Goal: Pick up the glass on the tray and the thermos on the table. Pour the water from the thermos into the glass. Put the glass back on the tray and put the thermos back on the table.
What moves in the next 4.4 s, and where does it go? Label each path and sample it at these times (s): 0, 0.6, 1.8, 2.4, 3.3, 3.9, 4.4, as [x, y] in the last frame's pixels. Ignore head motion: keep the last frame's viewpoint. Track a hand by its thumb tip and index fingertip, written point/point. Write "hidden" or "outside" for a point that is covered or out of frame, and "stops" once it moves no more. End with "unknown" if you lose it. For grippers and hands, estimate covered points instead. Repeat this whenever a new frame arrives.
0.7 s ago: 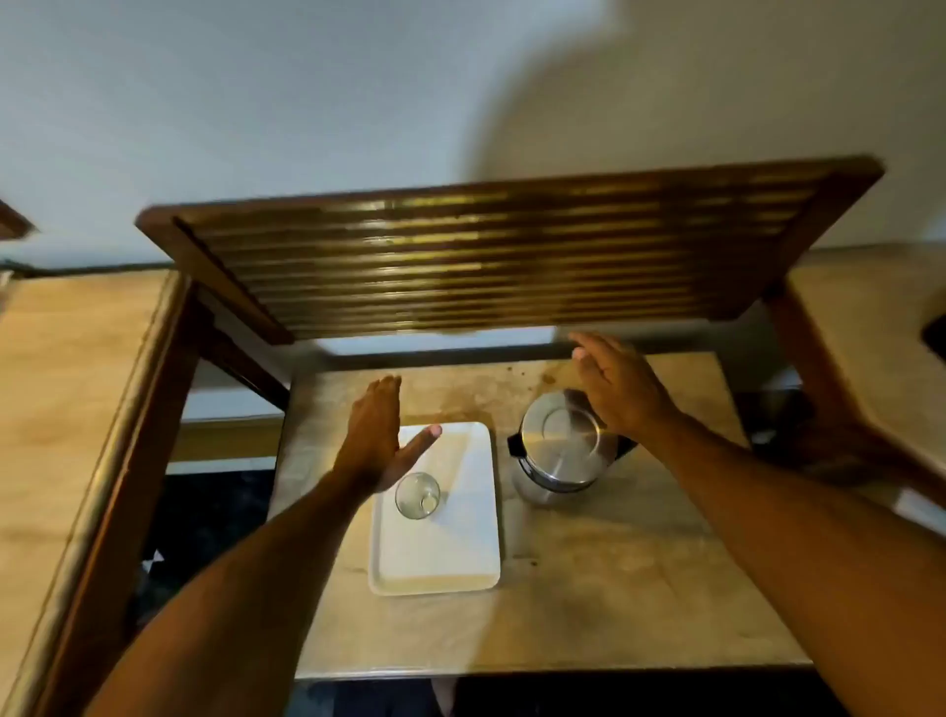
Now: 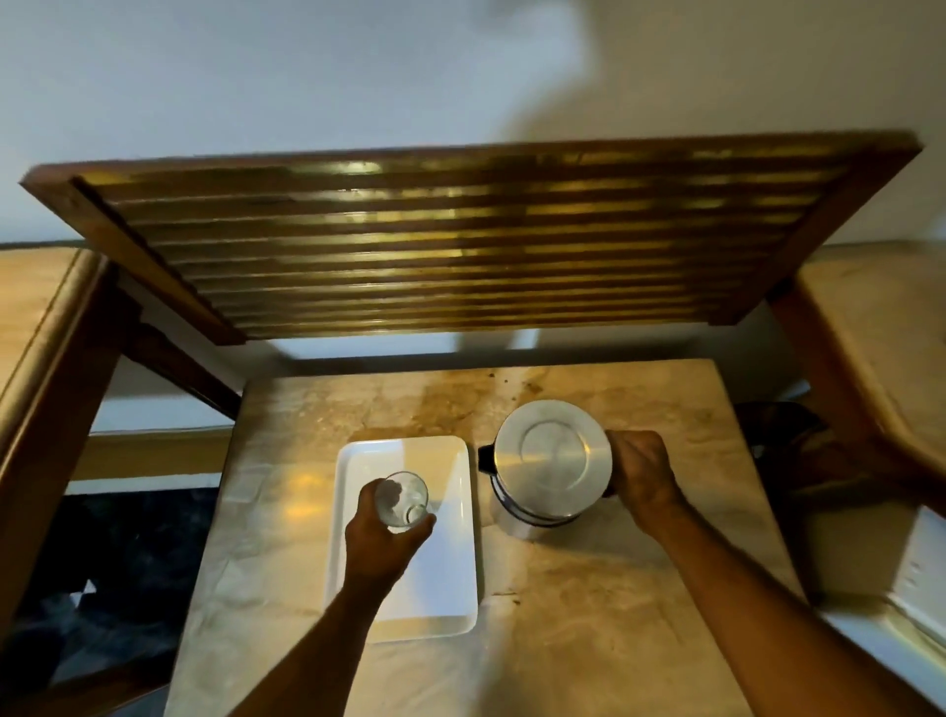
clear drinking glass: [402, 503] [186, 212] hidden hidden hidden [315, 353] [411, 503]
steel thermos with blue band: [547, 470] hidden hidden hidden hidden [540, 387] [547, 478]
left hand: [435, 525]/[396, 489] [351, 341]/[300, 225] unknown
right hand: [596, 433]/[586, 451] outside unknown

